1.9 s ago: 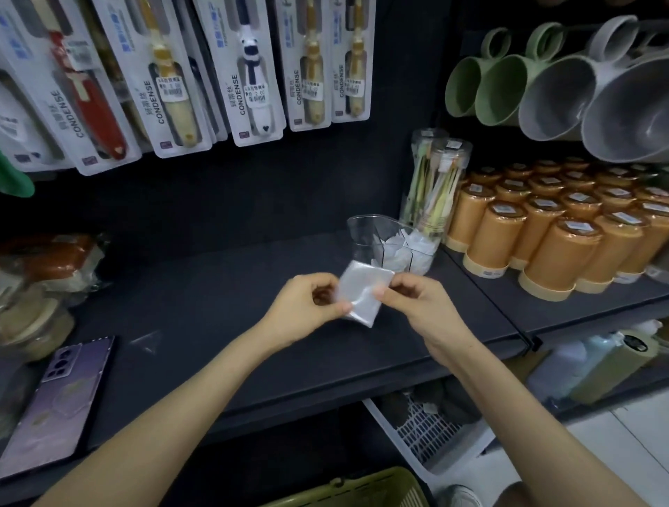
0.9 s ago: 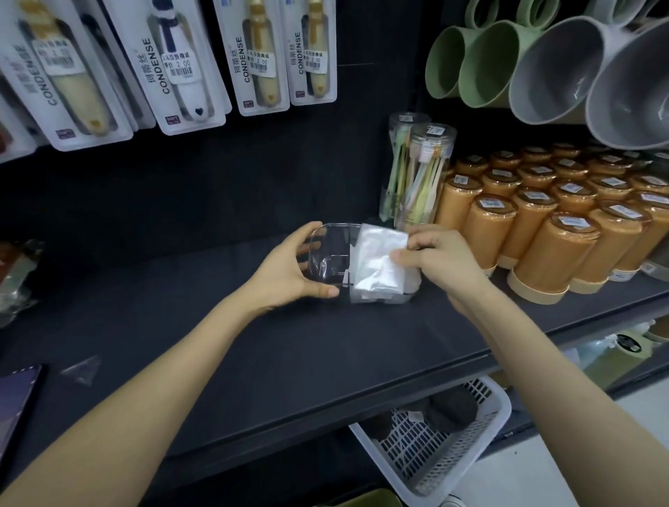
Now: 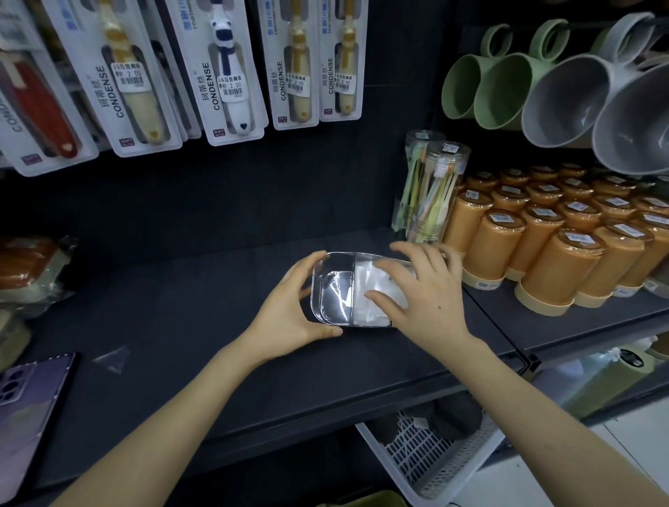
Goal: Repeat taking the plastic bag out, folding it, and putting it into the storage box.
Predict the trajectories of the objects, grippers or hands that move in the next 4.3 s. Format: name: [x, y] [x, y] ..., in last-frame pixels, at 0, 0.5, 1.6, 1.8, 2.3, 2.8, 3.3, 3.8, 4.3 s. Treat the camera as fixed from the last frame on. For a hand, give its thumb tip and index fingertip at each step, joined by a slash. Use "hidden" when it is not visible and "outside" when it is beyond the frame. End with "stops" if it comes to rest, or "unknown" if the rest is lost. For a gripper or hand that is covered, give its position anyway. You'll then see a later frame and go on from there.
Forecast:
translucent plastic bag: [371, 292] [371, 293] [374, 282] [375, 277] [374, 281] hidden hidden hidden hidden
clear plastic storage box: [359, 290] [353, 291] [370, 276] [371, 272] stops
left hand: [340, 333]/[329, 254] [341, 333]/[332, 255] [348, 301]/[329, 239] [350, 286]/[325, 234] [302, 343]/[278, 290] outside/[126, 475] outside/[126, 468] outside outside
right hand: [368, 284]/[380, 264] [359, 322]/[371, 290] [422, 324]/[430, 323] [418, 339]/[425, 336] [422, 339]/[427, 332] [318, 489]/[324, 463] outside outside [311, 412]/[303, 440]

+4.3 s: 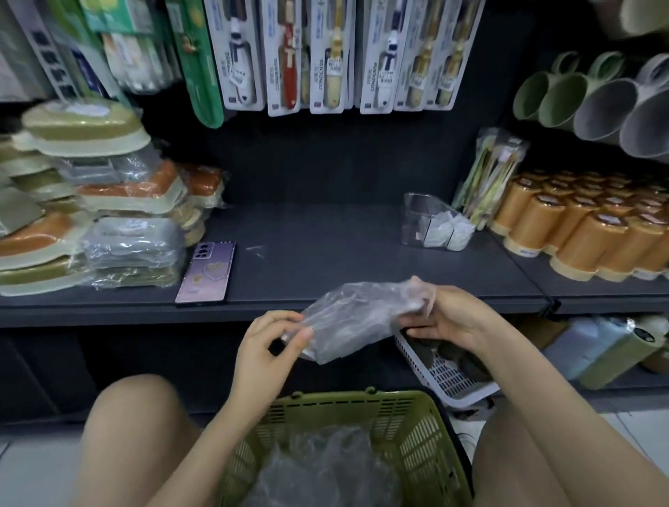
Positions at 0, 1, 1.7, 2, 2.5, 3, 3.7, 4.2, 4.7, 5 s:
translucent plastic bag: [358, 317] [292, 295] [283, 318] [317, 331] [308, 310] [292, 303] [297, 310] [296, 295] [284, 288] [245, 286]
left hand: [308, 329]/[310, 337] [246, 237]/[248, 272] [204, 241]/[210, 265] [333, 268]/[334, 261] [303, 246]/[305, 247] [231, 235]/[230, 236] [233, 241]/[238, 240] [206, 217]/[209, 218] [237, 203]/[247, 209] [192, 185]/[198, 189]
right hand: [405, 277]/[394, 297] [309, 311]/[322, 291] [352, 304]/[354, 310] [348, 283]/[343, 291] [383, 275]/[369, 256] [409, 283]/[400, 271] [401, 290]/[403, 284] [424, 272]/[420, 299] [349, 298]/[350, 265] [321, 309]/[329, 312]

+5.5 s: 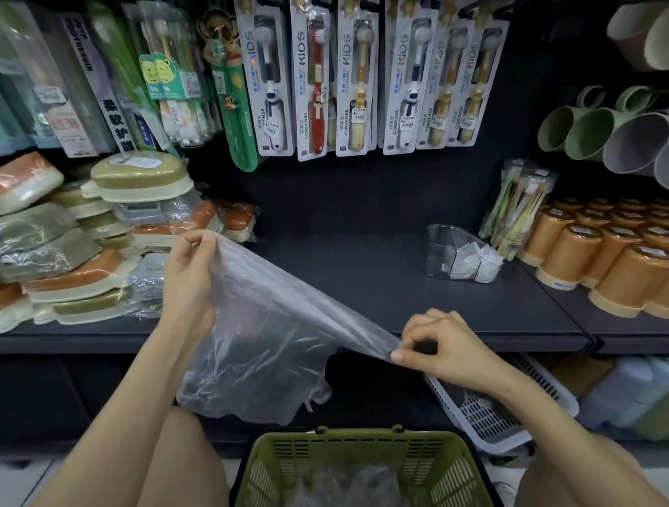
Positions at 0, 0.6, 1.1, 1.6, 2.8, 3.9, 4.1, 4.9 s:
translucent plastic bag: [270, 332] [303, 329] [344, 281] [359, 281] [369, 288] [367, 303] [360, 307] [347, 306]
left hand: [212, 234]/[218, 238] [233, 241]/[242, 246] [282, 224]/[289, 233] [304, 281]/[302, 308] [292, 292]/[288, 295] [304, 329]/[306, 319] [304, 334]/[306, 318] [318, 291]/[309, 281]
right hand: [384, 355]/[404, 366] [433, 307]/[427, 302] [404, 306]/[410, 278] [391, 308]/[394, 316] [445, 320]/[447, 303] [394, 275]/[391, 261] [323, 276]/[318, 261] [328, 297]/[334, 280]

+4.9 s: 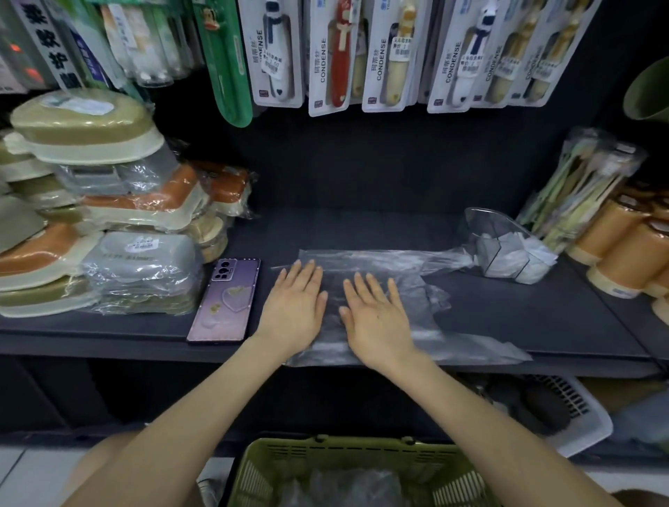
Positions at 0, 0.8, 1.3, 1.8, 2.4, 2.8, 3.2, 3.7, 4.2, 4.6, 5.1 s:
translucent plastic bag: [361, 308] [368, 309] [363, 315] [363, 325] [361, 314] [367, 318] [369, 302] [372, 308] [386, 308] stops
left hand: [326, 290]/[314, 272] [328, 267]/[316, 244] [331, 275]/[315, 246] [340, 277]/[330, 250] [310, 260]/[313, 251] [297, 336]/[324, 328] [309, 280]/[303, 278] [336, 295]/[330, 284] [358, 316]/[341, 272] [367, 326]/[348, 275] [368, 329]/[346, 272]
right hand: [339, 300]/[346, 274] [406, 247]/[408, 246] [434, 256]/[419, 252] [371, 276]/[372, 260] [374, 411]/[359, 345] [396, 329]/[405, 348] [379, 290]/[399, 291] [374, 294]/[396, 293] [445, 290]/[436, 278] [366, 302]/[362, 280] [406, 343]/[404, 324]

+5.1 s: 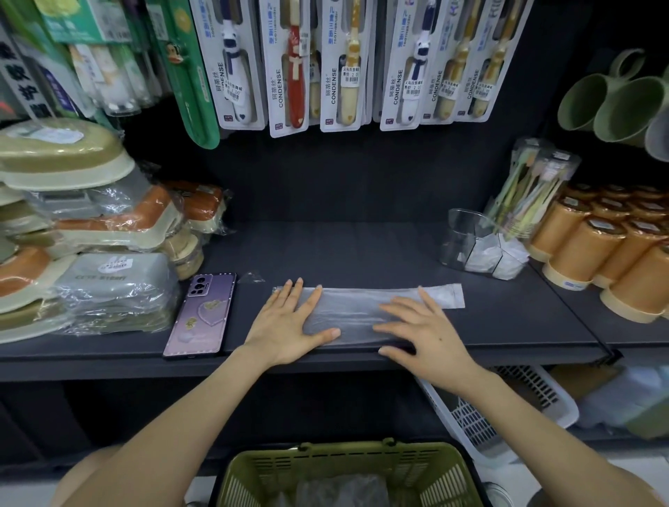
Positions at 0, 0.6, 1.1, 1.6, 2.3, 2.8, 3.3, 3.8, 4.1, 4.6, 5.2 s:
translucent plastic bag: [358, 315] [354, 304] [351, 296] [360, 298] [353, 301] [368, 303] [376, 320] [354, 288] [345, 280] [354, 306] [369, 313]
left hand: [338, 332]/[319, 281] [304, 315]/[298, 304] [289, 287]/[289, 293] [326, 292]/[325, 278] [337, 305]/[330, 276] [337, 306]/[330, 276] [345, 314]/[346, 290] [366, 298]/[369, 309] [353, 295]/[350, 304] [356, 289]/[350, 281] [355, 264]/[338, 260]
right hand: [376, 344]/[376, 327] [384, 297]/[381, 306] [377, 288]/[398, 304] [380, 292]/[391, 306] [354, 304]/[347, 286] [428, 293]/[433, 272] [426, 339]/[433, 335] [421, 258]/[407, 266] [371, 297]/[372, 294] [369, 311]/[376, 320] [398, 317]/[404, 319]

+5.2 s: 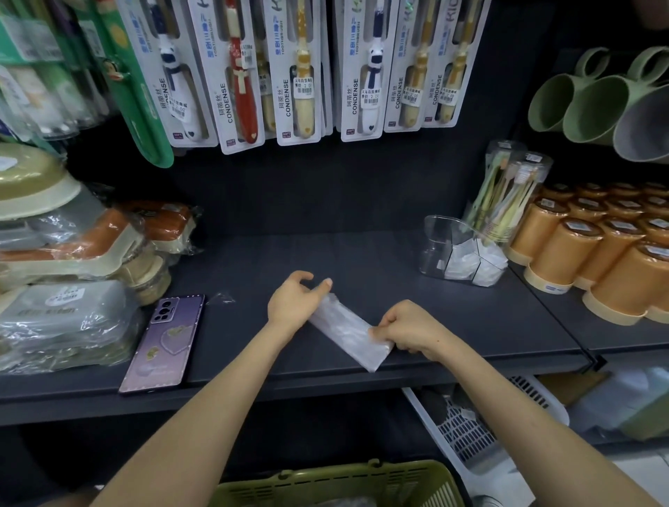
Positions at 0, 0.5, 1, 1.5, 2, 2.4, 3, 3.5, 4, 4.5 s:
translucent plastic bag: [345, 329] [363, 337] [363, 332] [365, 329] [364, 326] [349, 330] [353, 319] [357, 331] [390, 312] [442, 291]
left hand: [328, 279]/[312, 274] [356, 320]/[358, 296] [358, 321]/[360, 297] [341, 334]/[354, 306] [339, 326]/[348, 302] [343, 325]/[354, 319] [346, 318]/[348, 311] [353, 329]/[360, 326] [379, 331]/[373, 321] [422, 310]/[423, 294]
right hand: [375, 333]/[380, 335] [378, 319]/[381, 326] [380, 333]/[370, 302] [394, 334]/[391, 303] [401, 326]/[398, 332] [390, 296]/[396, 304] [362, 316]/[357, 305] [375, 304]/[361, 299] [397, 287]/[398, 290] [457, 290]/[459, 301]

